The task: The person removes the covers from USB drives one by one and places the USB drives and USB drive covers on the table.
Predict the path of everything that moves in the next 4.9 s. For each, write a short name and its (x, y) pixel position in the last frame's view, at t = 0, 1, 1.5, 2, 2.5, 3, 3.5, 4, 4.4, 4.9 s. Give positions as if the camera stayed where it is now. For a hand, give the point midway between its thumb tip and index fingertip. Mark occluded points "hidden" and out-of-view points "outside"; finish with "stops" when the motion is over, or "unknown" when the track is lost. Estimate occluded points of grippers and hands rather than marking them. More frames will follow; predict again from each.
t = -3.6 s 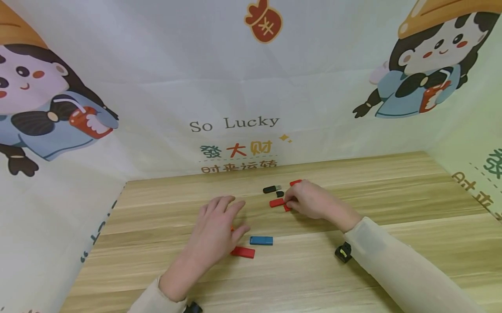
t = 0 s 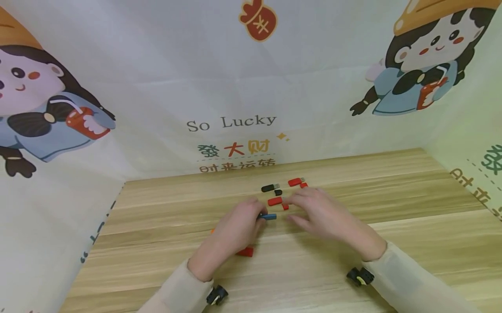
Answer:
blue USB drive: (265, 217) (273, 197) stops
blue USB cover: (273, 217) (282, 196) (283, 197) (284, 199) (283, 199) (283, 200) (282, 200) (285, 198) stops
left hand: (259, 215) (268, 196) (269, 196) (269, 199) (271, 198) (272, 198) (271, 198) stops
right hand: (277, 207) (269, 195) (270, 198) stops

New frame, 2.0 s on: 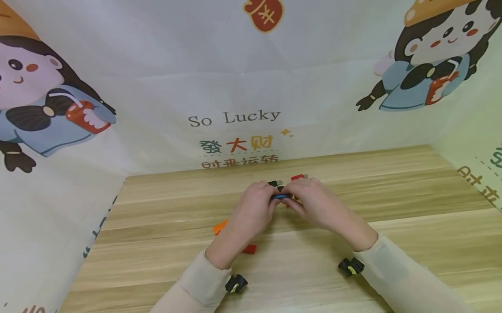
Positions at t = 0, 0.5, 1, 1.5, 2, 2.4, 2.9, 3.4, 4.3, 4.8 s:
blue USB cover: (287, 197) (287, 196) (287, 198) (286, 198) (288, 195) (290, 195) (290, 193) (292, 193) (294, 191) (300, 193)
right hand: (273, 196) (274, 197) (274, 197) (274, 197) (275, 196) (276, 197) (277, 195) (279, 194) (282, 192) (288, 194)

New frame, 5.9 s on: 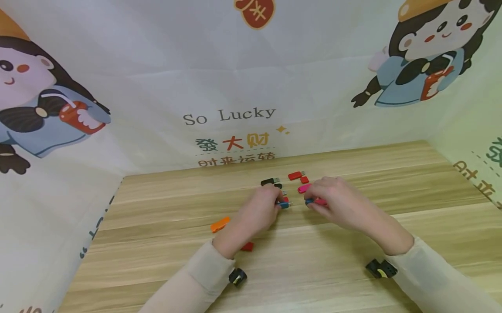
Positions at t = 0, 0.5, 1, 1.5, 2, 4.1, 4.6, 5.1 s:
blue USB cover: (309, 201) (309, 204) (308, 207) (306, 209) (304, 210) (292, 216) stops
left hand: (274, 201) (274, 205) (274, 205) (273, 205) (274, 205) (240, 205) (234, 204) (229, 204)
right hand: (296, 200) (297, 203) (296, 206) (294, 208) (293, 209) (282, 212) stops

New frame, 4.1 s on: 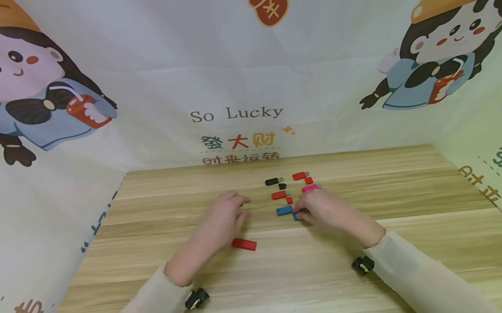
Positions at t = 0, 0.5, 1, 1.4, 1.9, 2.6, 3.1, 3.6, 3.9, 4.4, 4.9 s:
orange USB drive: (223, 224) (223, 224) (223, 224) (223, 224) (223, 224) (224, 222) (223, 223) (223, 224) (225, 220) (236, 209) (248, 203)
orange USB cover: (231, 220) (231, 220) (231, 220) (231, 220) (231, 220) (231, 220) (231, 221) (231, 222) (233, 219) (244, 208) (257, 202)
left hand: (245, 204) (239, 203) (234, 203) (228, 204) (223, 208) (220, 219) (220, 219) (221, 220) (223, 217) (233, 208) (245, 200)
right hand: (286, 212) (287, 212) (287, 210) (288, 209) (290, 208) (291, 210) (290, 211) (288, 210) (287, 208) (285, 203) (279, 197)

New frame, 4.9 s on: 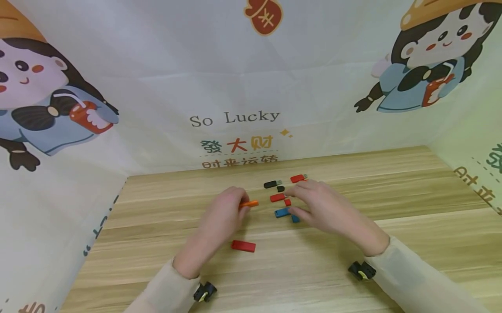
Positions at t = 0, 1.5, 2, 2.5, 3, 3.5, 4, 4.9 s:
orange USB drive: (246, 204) (273, 193) (275, 192) stops
orange USB cover: (255, 203) (283, 192) stops
left hand: (243, 202) (269, 191) (271, 192) stops
right hand: (277, 199) (269, 191) (271, 191) (273, 195) stops

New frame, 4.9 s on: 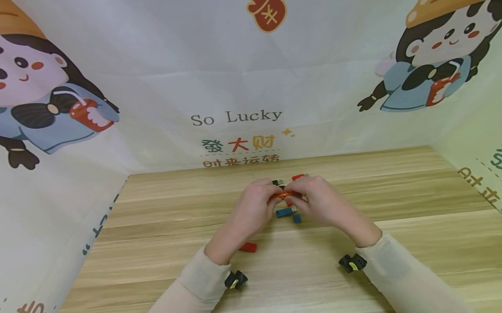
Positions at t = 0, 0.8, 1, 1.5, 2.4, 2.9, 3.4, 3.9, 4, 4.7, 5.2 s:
orange USB drive: (278, 196) (275, 194) (274, 193) (267, 191) (255, 184) (252, 183) (251, 186) stops
orange USB cover: (288, 194) (288, 192) (289, 192) (289, 192) (296, 196) (298, 203) (301, 206) (302, 209) stops
left hand: (276, 194) (272, 193) (271, 192) (264, 190) (249, 182) stops
right hand: (275, 196) (275, 195) (275, 195) (277, 193) (284, 195) (287, 202) (290, 206) stops

